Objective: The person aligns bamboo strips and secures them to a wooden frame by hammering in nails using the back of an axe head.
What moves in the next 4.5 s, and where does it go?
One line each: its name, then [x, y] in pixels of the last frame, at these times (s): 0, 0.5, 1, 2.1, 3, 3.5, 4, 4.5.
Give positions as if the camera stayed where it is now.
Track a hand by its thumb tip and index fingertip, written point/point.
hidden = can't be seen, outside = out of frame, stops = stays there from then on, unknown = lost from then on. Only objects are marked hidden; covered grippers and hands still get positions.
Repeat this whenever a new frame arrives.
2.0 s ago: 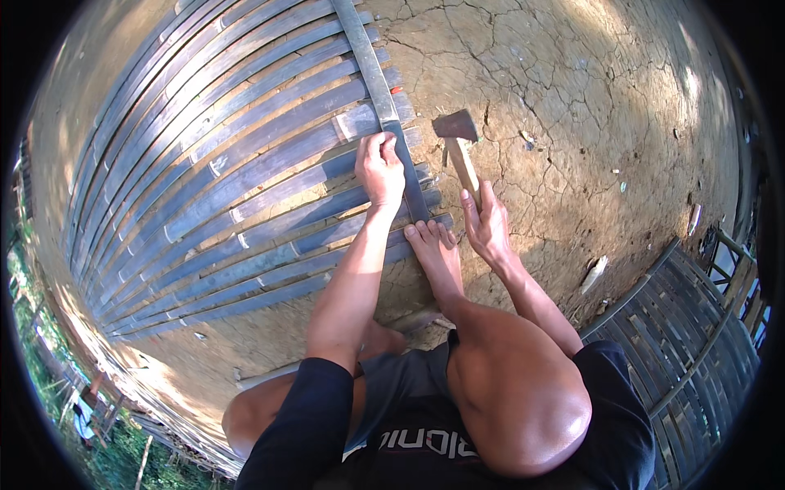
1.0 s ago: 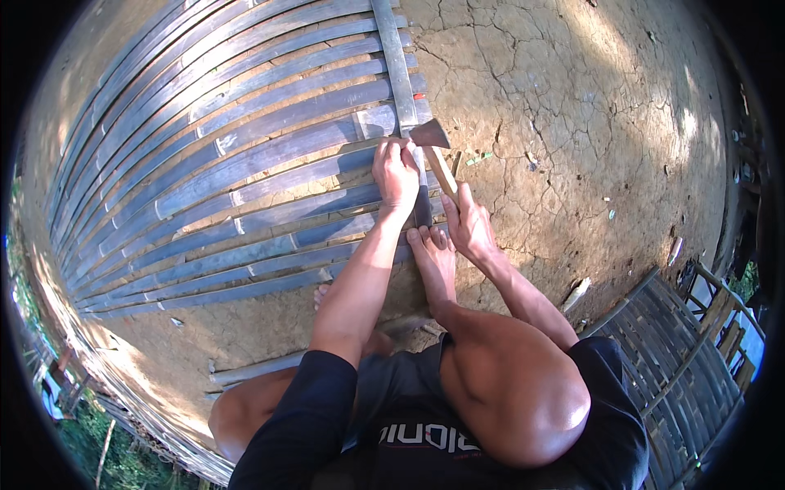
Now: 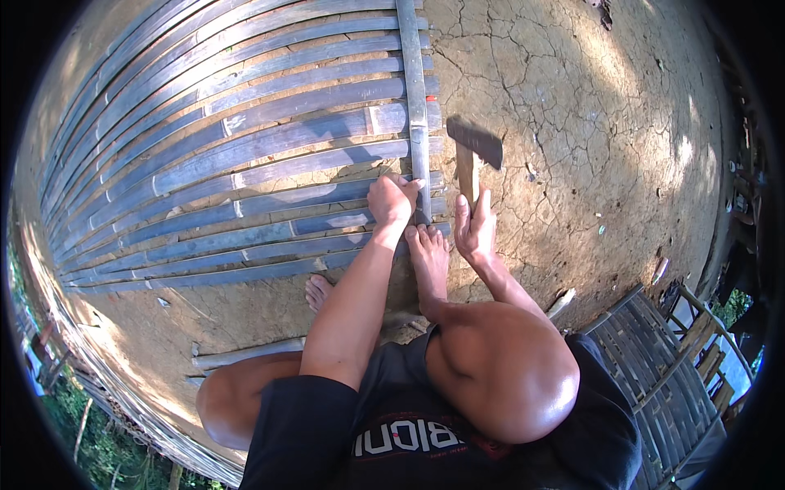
axe with wooden handle: [469, 169] [452, 164] [444, 170] [496, 155] [454, 30] [460, 51] [544, 204] [535, 213]
left hand: [423, 182]/[406, 190] [421, 184]/[407, 194] [419, 182]/[407, 192] [420, 181]/[404, 192] [384, 129]/[376, 119] [377, 155]/[370, 149] [381, 195]/[380, 172] [374, 194]/[376, 172]
right hand: [458, 195]/[467, 187] [454, 198]/[463, 184] [450, 196]/[458, 183] [486, 179]/[496, 173] [449, 63]/[459, 69] [451, 64]/[457, 71] [528, 222]/[537, 225] [438, 193]/[443, 162]

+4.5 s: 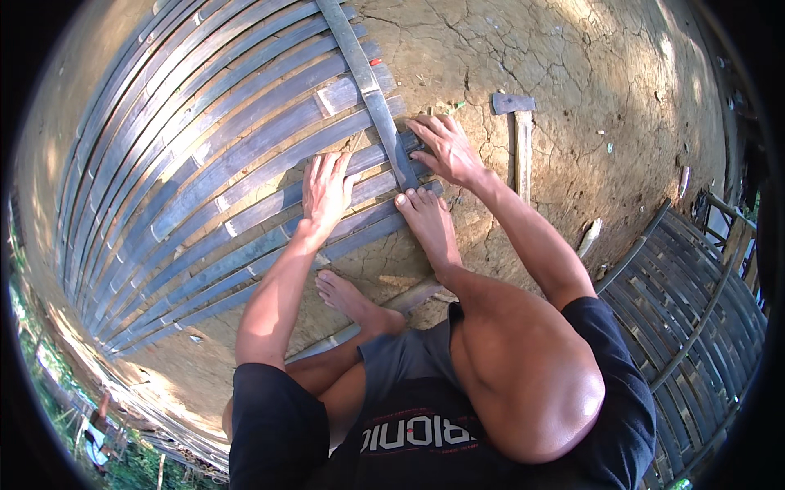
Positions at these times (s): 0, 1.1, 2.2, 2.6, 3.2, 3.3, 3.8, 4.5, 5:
left hand: [353, 176]/[347, 154] [352, 166]/[343, 145] [349, 167]/[338, 146] [347, 168]/[337, 148] [342, 172]/[331, 153] [338, 173]/[329, 155] [332, 179]/[327, 163] [321, 179]/[314, 165] [321, 186]/[314, 171]
right hand: [416, 154]/[410, 122] [417, 135]/[409, 113] [414, 139]/[407, 115] [413, 142]/[406, 116] [454, 65]/[453, 58] [477, 59]/[476, 57] [446, 61]/[447, 60] [395, 8]/[399, 0] [399, 6]/[409, 3]

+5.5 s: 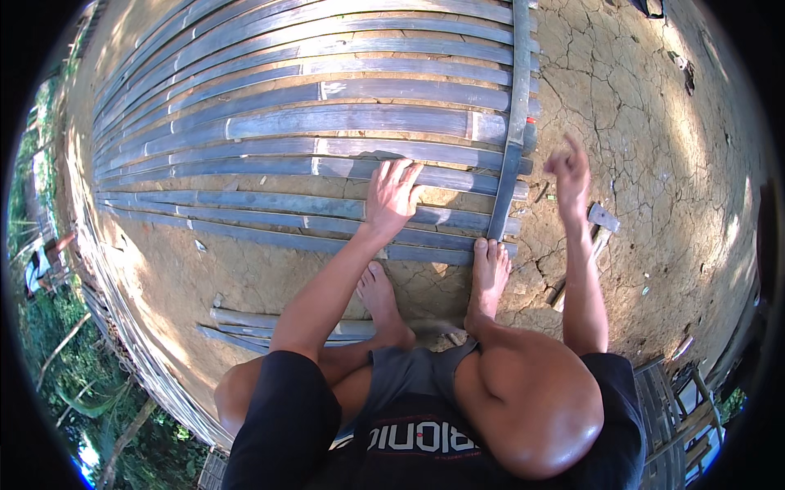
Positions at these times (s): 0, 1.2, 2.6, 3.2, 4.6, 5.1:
left hand: [418, 186]/[418, 165] [425, 185]/[424, 161] [415, 182]/[418, 160] [422, 184]/[423, 161] [422, 190]/[420, 160] [538, 244]/[547, 234]
right hand: [556, 153]/[560, 138] [553, 192]/[545, 189] [519, 198]/[527, 175] [520, 200]/[527, 176] [517, 195]/[521, 170] [554, 236]/[560, 214]

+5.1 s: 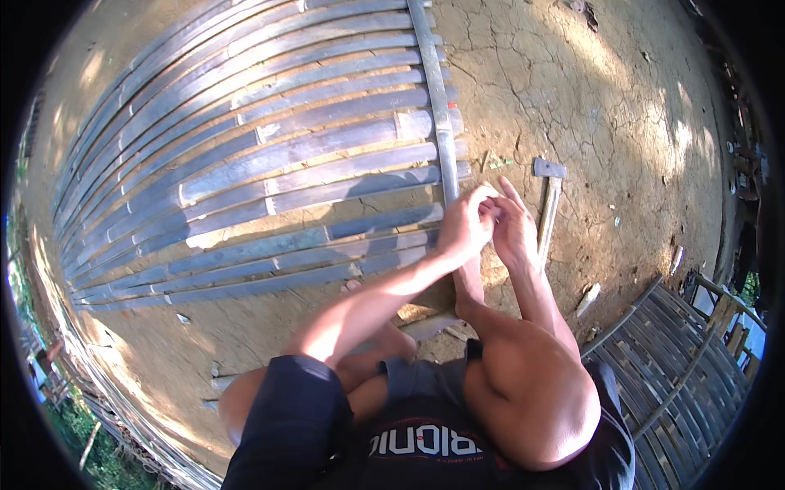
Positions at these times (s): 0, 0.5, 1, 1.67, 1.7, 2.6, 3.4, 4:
axe with wooden handle: [549, 206] [549, 206] [549, 206] [556, 195] [557, 194] [494, 186] [489, 189] [489, 191]
left hand: [490, 210]/[494, 198] [531, 197]/[533, 189] [419, 167]/[418, 160] [432, 164]/[430, 162] [433, 164]/[431, 162] [434, 170]/[436, 166] [435, 171]/[436, 168] [443, 207]/[425, 209]
right hand: [502, 198]/[501, 178] [540, 191]/[530, 169] [542, 213]/[563, 204] [538, 215]/[549, 206] [539, 215]/[550, 205] [489, 218]/[490, 201] [484, 218]/[488, 212] [488, 218]/[491, 215]

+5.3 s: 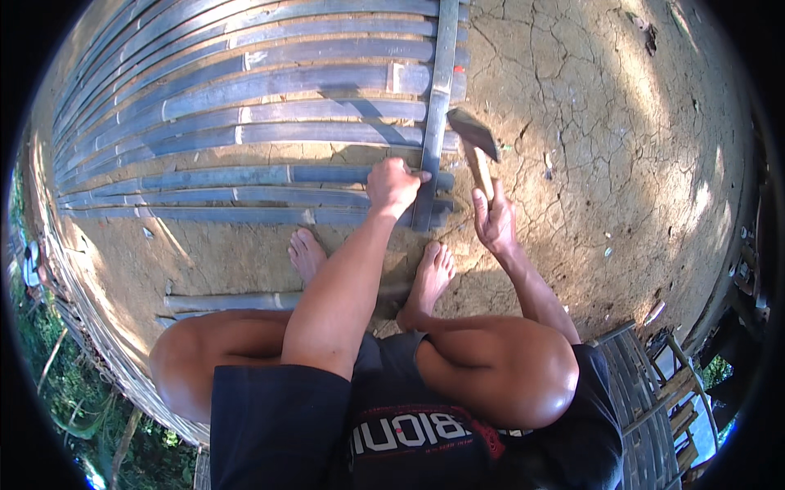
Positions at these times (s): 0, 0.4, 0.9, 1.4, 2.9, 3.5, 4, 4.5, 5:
axe with wooden handle: [477, 162] [484, 178] [470, 158] [457, 167] [563, 165] [560, 174] stops
blue-green bamboo strip: [215, 178] [215, 178] [215, 178] [215, 178] [215, 178] [212, 176] [215, 170] [207, 153] [207, 153]
left hand: [428, 173]/[406, 177] [428, 175]/[407, 182] [429, 175]/[408, 181] [429, 181]/[406, 185] [404, 178]/[394, 174] [366, 175]/[363, 155] [366, 168]/[363, 147] [382, 204]/[386, 184] [378, 203]/[380, 186]
right hand: [474, 189]/[481, 181] [474, 197]/[483, 182] [474, 190]/[481, 186] [467, 193]/[476, 194] [551, 190]/[568, 188] [448, 182]/[453, 160] [447, 176]/[453, 154] [445, 219]/[453, 209] [447, 209]/[451, 193]

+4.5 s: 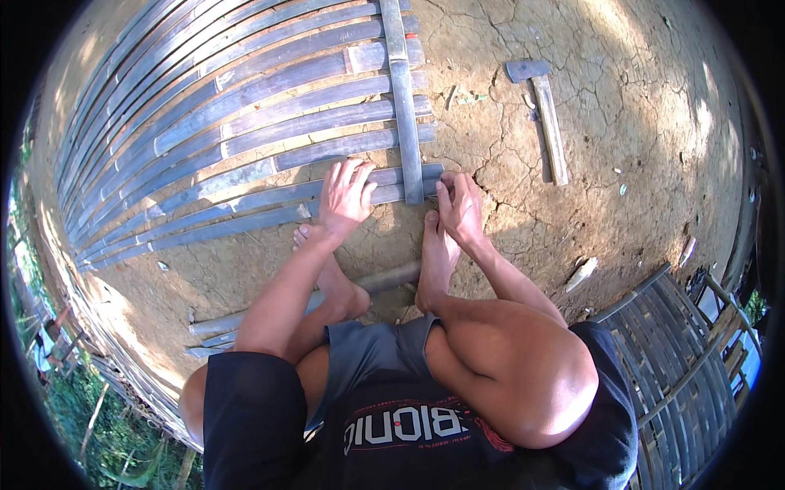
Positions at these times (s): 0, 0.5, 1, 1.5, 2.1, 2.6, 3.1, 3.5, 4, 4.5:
narrow gray bamboo strip: [218, 230] [217, 231] [217, 231] [219, 231] [217, 228] [198, 239] [189, 240] [184, 241] [190, 250] [259, 239]
left hand: [373, 186]/[371, 164] [368, 186]/[367, 169] [364, 176]/[362, 158] [369, 204]/[366, 180] [365, 199]/[364, 178] [369, 199]/[364, 177] [257, 205]/[255, 219] [258, 203]/[262, 211] [246, 224]/[253, 218] [217, 236]/[226, 236]
right hand: [439, 186]/[445, 175] [439, 177]/[439, 159] [432, 166]/[433, 148] [436, 201]/[438, 174] [438, 188]/[437, 167] [445, 185]/[443, 164] [446, 181]/[445, 162] [447, 179]/[444, 159] [448, 199]/[446, 180] [412, 210]/[405, 199]

